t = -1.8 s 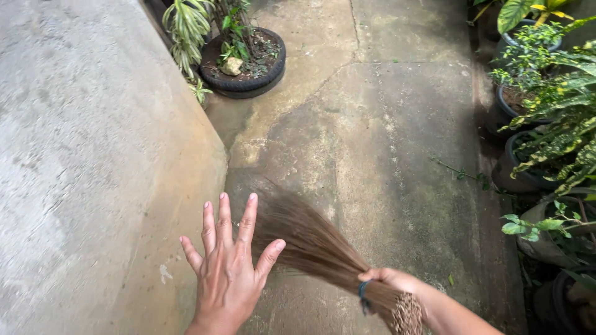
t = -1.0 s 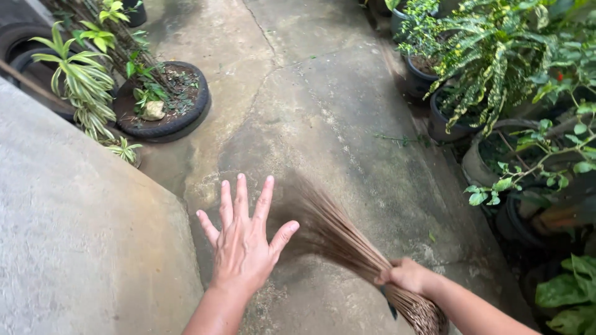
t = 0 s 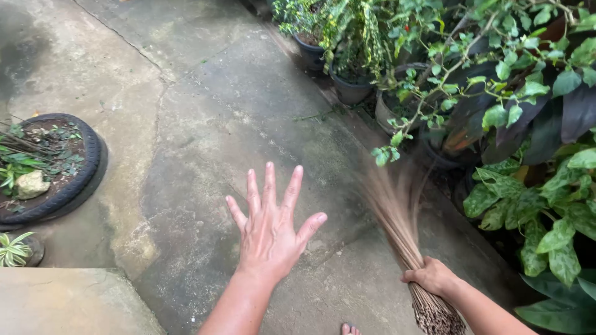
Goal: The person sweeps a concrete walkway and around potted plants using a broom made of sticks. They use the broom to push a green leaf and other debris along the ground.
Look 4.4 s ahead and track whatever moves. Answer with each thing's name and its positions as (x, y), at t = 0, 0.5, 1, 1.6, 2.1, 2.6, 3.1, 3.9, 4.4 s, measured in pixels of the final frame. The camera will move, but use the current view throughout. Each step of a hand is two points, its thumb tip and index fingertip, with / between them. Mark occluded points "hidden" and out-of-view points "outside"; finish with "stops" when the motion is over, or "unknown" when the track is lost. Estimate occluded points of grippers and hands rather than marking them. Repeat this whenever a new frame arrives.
brown stick broom: (406, 247) (438, 222) (444, 236) (410, 288) outside outside outside outside outside
left hand: (325, 216)/(299, 164) (349, 205)/(330, 152) (386, 185)/(380, 131) (449, 215)/(457, 158) (532, 280)/(544, 216) (572, 312)/(587, 243) (546, 305)/(560, 235) (563, 288)/(577, 220) outside
right hand: (404, 277)/(421, 270) (479, 303)/(492, 268) outside/(534, 295) outside outside outside outside unknown

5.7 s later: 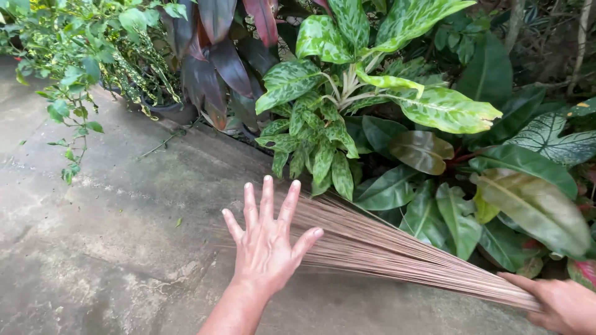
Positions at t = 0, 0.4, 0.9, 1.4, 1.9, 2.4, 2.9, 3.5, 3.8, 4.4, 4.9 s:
brown stick broom: (410, 259) (417, 237) (410, 239) (403, 242) (445, 213) (403, 241) (380, 252) (351, 237) (274, 266) (296, 269) (213, 250)
large green leaf: hidden hidden hidden hidden hidden hidden hidden (205, 189) (154, 197) (22, 206) (22, 206)
left hand: (319, 232)/(296, 178) (301, 239)/(271, 187) (288, 238)/(258, 185) (298, 240)/(270, 188) (290, 242)/(259, 191) (289, 236)/(258, 189) (291, 238)/(259, 190) (237, 235)/(206, 193) (197, 251)/(165, 209) (146, 262)/(115, 225) (83, 282)/(47, 245)
right hand: (533, 315)/(500, 269) (500, 287)/(481, 254) unknown

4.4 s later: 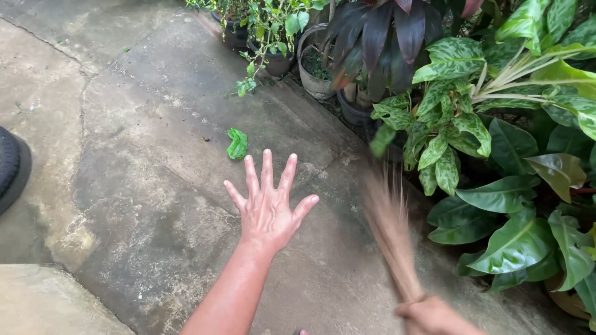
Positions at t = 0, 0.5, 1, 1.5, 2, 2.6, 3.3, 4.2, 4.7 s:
brown stick broom: (396, 251) (343, 207) (323, 210) (338, 149) (351, 168) (361, 125) (348, 136) (300, 142) (288, 129)
left hand: (316, 198)/(293, 155) (259, 198)/(232, 155) (243, 176)/(212, 140) (250, 146)/(217, 114) (262, 132)/(231, 99) (268, 125)/(237, 92) (260, 121)/(227, 91) (216, 127)/(181, 99) (190, 125)/(157, 100)
right hand: (397, 312)/(412, 309) (372, 243)/(373, 258) (330, 239)/(334, 245) (390, 190)/(391, 178) (394, 204)/(392, 184) (407, 153)/(401, 130) (405, 157)/(393, 133) (335, 166)/(339, 170) unknown

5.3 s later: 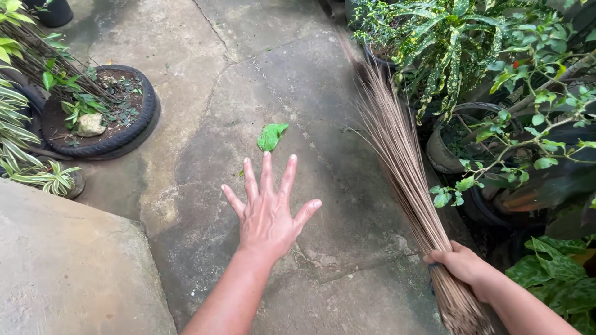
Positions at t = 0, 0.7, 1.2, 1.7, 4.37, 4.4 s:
brown stick broom: (414, 203) (413, 175) (403, 171) (404, 165) hidden hidden
left hand: (319, 203)/(294, 156) (310, 177)/(282, 134) (339, 158)/(307, 118) (336, 148)/(304, 110) (233, 142)/(186, 129) (234, 142)/(187, 130)
right hand: (423, 255)/(429, 253) (450, 251)/(457, 230) (448, 226)/(444, 216) (432, 205)/(437, 202) unknown

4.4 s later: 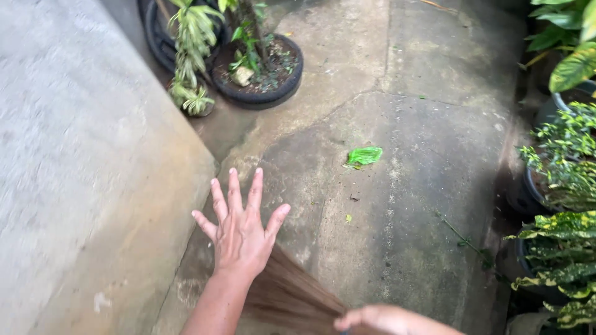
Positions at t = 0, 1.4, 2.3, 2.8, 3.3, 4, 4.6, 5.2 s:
brown stick broom: hidden (298, 248) (338, 262) (334, 311) (385, 270) (415, 206) (325, 275) (387, 228)
large green leaf: (364, 155) (364, 155) (364, 155) (364, 155) (364, 155) (381, 138) (399, 142) (399, 142)
left hand: (286, 209)/(258, 170) outside/(122, 307) outside/(99, 266) outside/(119, 250) (252, 227)/(224, 199) (295, 197)/(253, 171) (259, 213)/(226, 179) (271, 212)/(239, 183)

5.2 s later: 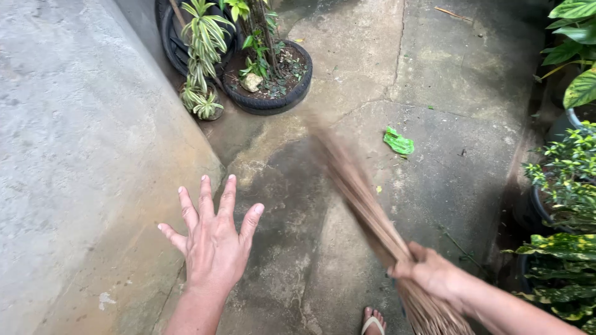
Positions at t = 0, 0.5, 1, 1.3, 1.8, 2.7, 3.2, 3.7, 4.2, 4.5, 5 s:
brown stick broom: (380, 231) (390, 286) (418, 215) (301, 228) (363, 169) (313, 168) (275, 182) (295, 165) (278, 160) (326, 142) (318, 117)
left hand: (260, 209)/(232, 180) (301, 185)/(268, 149) (318, 168)/(279, 135) (297, 165)/(258, 131) (223, 175)/(187, 142) (190, 164)/(158, 137) (207, 143)/(178, 114) (220, 120)/(192, 88) (235, 105)/(208, 75) (251, 95)/(226, 64) (270, 86)/(248, 57)
right hand: (390, 270)/(403, 253) (457, 303)/(435, 291) (426, 229)/(426, 224) (307, 227)/(306, 240) (359, 182)/(359, 189) (312, 174)/(317, 184) (282, 193)/(285, 206) (293, 176)/(296, 183) (286, 165)/(290, 177) (323, 150)/(321, 163) (320, 123)/(311, 139)

